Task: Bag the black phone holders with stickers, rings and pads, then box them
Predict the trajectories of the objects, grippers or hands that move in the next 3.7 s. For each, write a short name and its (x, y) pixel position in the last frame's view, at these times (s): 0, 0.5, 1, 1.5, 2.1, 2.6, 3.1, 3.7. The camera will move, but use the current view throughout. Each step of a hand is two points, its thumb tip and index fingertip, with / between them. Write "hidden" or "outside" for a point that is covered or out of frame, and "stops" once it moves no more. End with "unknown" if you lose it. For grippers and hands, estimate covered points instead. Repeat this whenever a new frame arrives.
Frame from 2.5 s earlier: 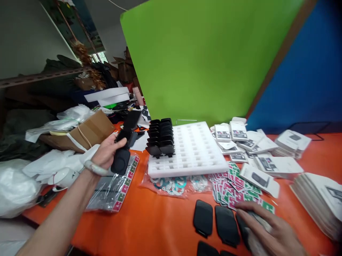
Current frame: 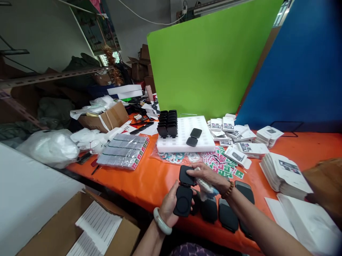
black folding phone holder: (184, 195) (176, 196) (181, 200) (174, 203) (169, 204) (173, 203) (177, 197) (177, 195)
white and blue wiping cloth: (206, 186) (198, 184) hidden hidden (204, 212) (201, 209) (198, 227) (207, 164)
left hand: (179, 179)/(190, 186) (181, 191)/(181, 189) unknown
right hand: (188, 168)/(190, 173) (184, 167)/(185, 168) (178, 163)/(176, 166) (177, 189)/(173, 189) (173, 221)/(168, 203) (182, 196)/(179, 188) (184, 205)/(185, 200) (195, 146)/(200, 142)

